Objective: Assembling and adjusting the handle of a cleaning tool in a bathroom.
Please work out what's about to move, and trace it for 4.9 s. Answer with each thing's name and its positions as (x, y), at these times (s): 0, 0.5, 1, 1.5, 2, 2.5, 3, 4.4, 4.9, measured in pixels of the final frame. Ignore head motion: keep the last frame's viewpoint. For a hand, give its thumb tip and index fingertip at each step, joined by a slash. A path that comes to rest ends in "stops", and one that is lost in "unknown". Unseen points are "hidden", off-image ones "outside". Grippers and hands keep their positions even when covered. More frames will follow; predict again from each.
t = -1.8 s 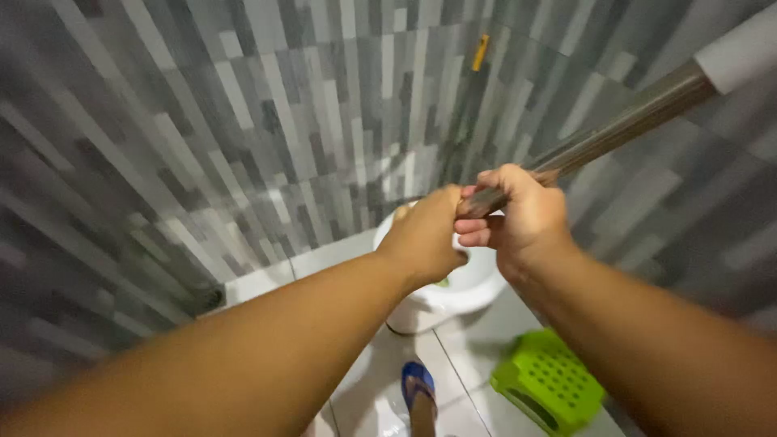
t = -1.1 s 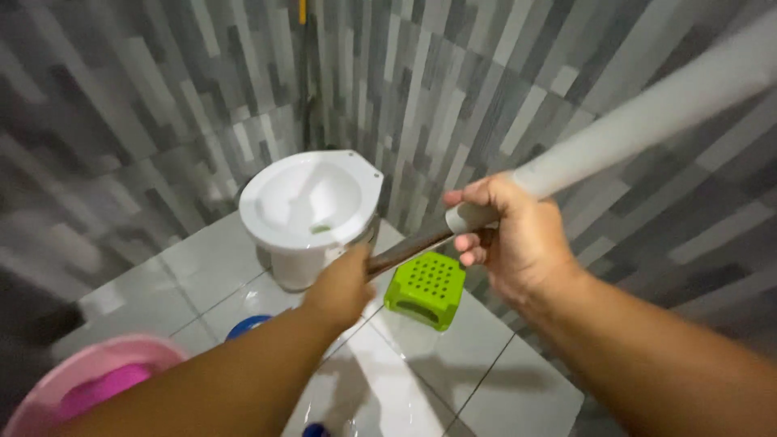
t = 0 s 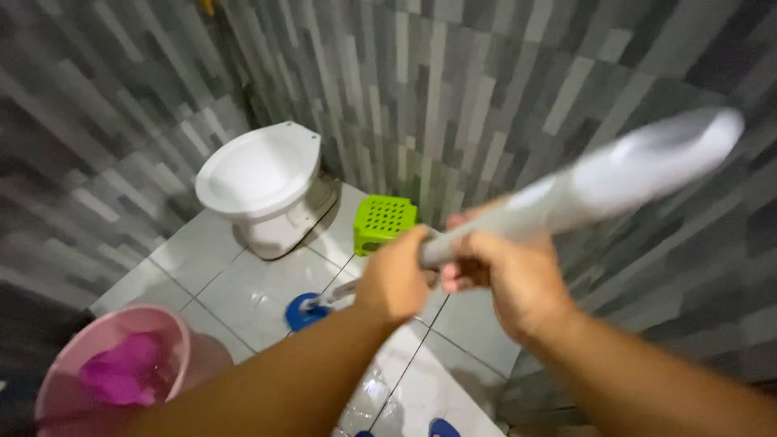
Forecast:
spin mop with white handle and blue head: (439, 250) (426, 262) (459, 237) (456, 255) (414, 252) (392, 273) (416, 257) outside outside
left hand: (430, 272)/(422, 248) (408, 287)/(412, 261) (445, 258)/(455, 226) (456, 274)/(456, 243) (425, 276)/(415, 246) (402, 299)/(398, 262) (414, 290)/(416, 260) outside outside
right hand: (463, 239)/(461, 223) (486, 222)/(486, 203) (576, 174)/(570, 163) (520, 216)/(526, 202) (452, 234)/(457, 220) (406, 271)/(409, 261) (431, 234)/(436, 229) outside unknown

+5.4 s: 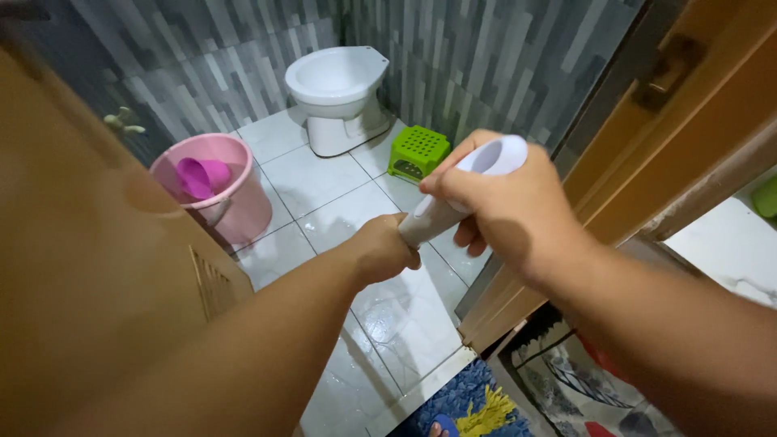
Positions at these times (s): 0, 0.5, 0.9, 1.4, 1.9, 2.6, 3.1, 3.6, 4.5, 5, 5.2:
spin mop with white handle and blue head: (416, 227) (453, 237) (447, 262) (527, 283) (571, 289) (575, 296) (455, 307) (487, 286) (517, 280) (500, 301) (525, 296)
left hand: (416, 267)/(419, 243) (442, 279)/(444, 248) (434, 289)/(432, 265) (502, 307)/(494, 283) (537, 321)/(521, 298) (535, 312)/(529, 276) (442, 322)/(435, 293) (467, 302)/(464, 280) (493, 289)/(496, 259) (471, 311)/(482, 287) (489, 313)/(512, 296)
right hand: (434, 180)/(437, 184) (499, 197)/(484, 194) (489, 238)/(484, 233) (619, 256)/(601, 253) (683, 239)/(658, 236) (698, 290)/(677, 280) (510, 306)/(498, 303) (563, 260)/(549, 259) (600, 283)/(591, 270) (573, 302)/(565, 295) (602, 329)/(603, 292)

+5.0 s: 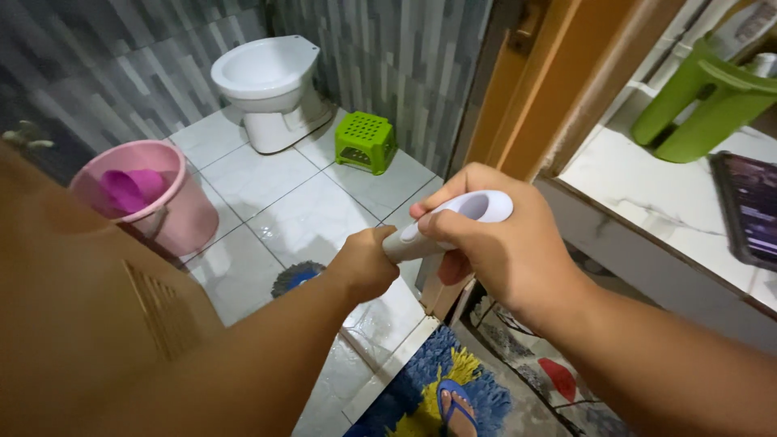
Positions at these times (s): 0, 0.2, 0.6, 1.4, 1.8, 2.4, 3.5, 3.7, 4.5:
spin mop with white handle and blue head: (401, 245) (418, 236) (439, 266) (334, 187) (350, 200) (250, 159) (320, 138) (357, 139) (363, 160)
left hand: (391, 265)/(399, 242) (406, 264)/(426, 245) (453, 295)/(474, 269) (371, 215)/(375, 189) (367, 206)/(377, 189) (327, 202)/(341, 184) (326, 233)/(325, 207) (330, 235)/(334, 204) (384, 194)/(377, 169)
right hand: (429, 222)/(429, 220) (444, 237)/(447, 208) (423, 295)/(436, 265) (300, 214)/(308, 204) (314, 215)/(320, 207) (203, 175)/(226, 157) (297, 161)/(307, 156) (338, 155)/(346, 150) (343, 171)/(335, 162)

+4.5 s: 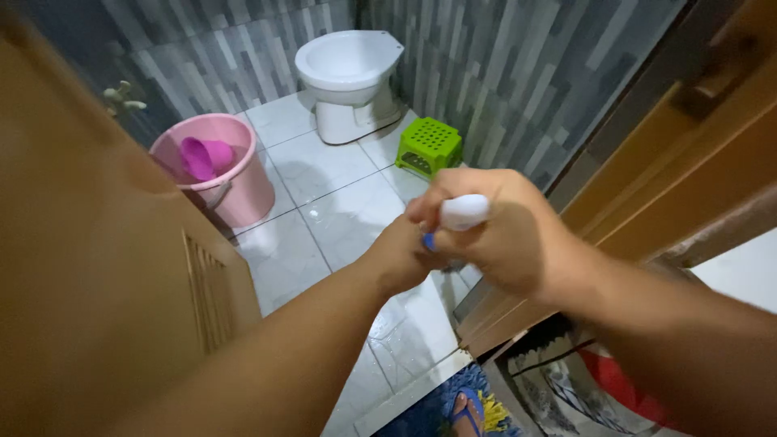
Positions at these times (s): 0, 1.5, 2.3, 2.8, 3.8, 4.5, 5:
spin mop with white handle and blue head: (452, 216) (445, 205) (465, 243) (423, 182) (472, 283) (416, 281) (423, 298)
left hand: (460, 250)/(456, 217) (408, 269)/(412, 230) (470, 267)/(481, 227) (417, 289)/(389, 233) (477, 296)/(471, 238) (438, 307)/(431, 241) (438, 299)/(442, 285)
right hand: (436, 241)/(430, 230) (455, 218)/(458, 203) (473, 255)/(474, 236) (440, 183)/(436, 174) (504, 267)/(504, 259) (423, 287)/(414, 272) (430, 337)/(413, 311)

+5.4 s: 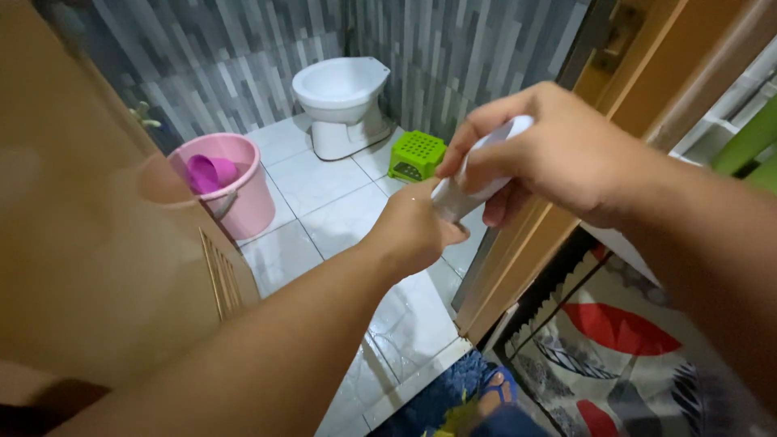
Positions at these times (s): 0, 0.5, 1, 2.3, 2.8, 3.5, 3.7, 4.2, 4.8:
spin mop with white handle and blue head: (452, 198) (455, 266) (655, 314) (732, 417) outside outside (703, 346) (407, 263) (394, 200)
left hand: (461, 238)/(457, 199) (462, 277)/(462, 257) (624, 329)/(612, 297) (659, 416)/(615, 373) outside/(680, 404) (730, 403)/(698, 373) (633, 350)/(617, 319) (434, 342)/(384, 277) (429, 237)/(374, 184)
right hand: (470, 175)/(453, 176) (479, 289)/(465, 283) outside/(723, 327) outside outside outside outside (434, 238)/(421, 236) (395, 166)/(400, 175)

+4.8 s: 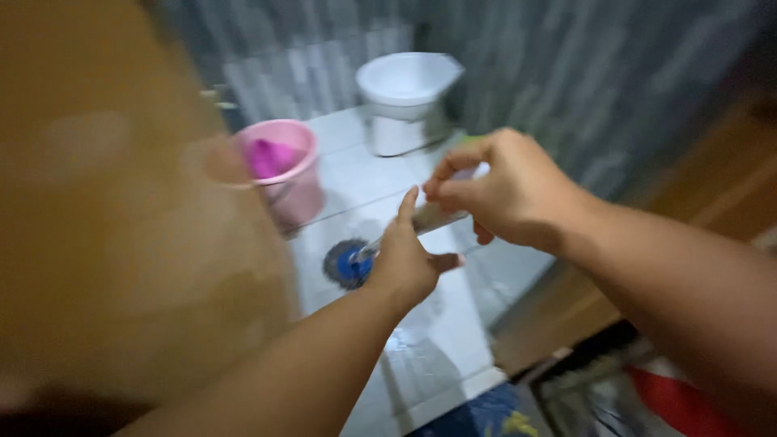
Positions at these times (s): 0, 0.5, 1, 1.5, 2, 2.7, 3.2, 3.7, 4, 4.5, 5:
spin mop with white handle and blue head: (425, 218) (442, 223) (418, 222) (454, 199) (426, 195) (495, 200) (461, 185) (502, 205) (493, 199) (467, 188) (515, 196)
left hand: (457, 260)/(411, 195) (455, 252)/(440, 216) (437, 277)/(410, 215) (464, 225)/(465, 185) (426, 280)/(395, 219) (508, 230)/(496, 196) (468, 275)/(423, 206) (514, 233)/(508, 200) (499, 250)/(484, 194) (450, 267)/(425, 212) (545, 207)/(553, 194)
right hand: (428, 190)/(433, 198) (444, 214)/(446, 216) (435, 221)/(433, 217) (442, 162)/(449, 168) (446, 208)/(440, 198) (500, 175)/(494, 182) (475, 201)/(470, 186) (501, 177)/(500, 187) (502, 159)/(491, 165) (477, 190)/(471, 181) (522, 184)/(510, 184)

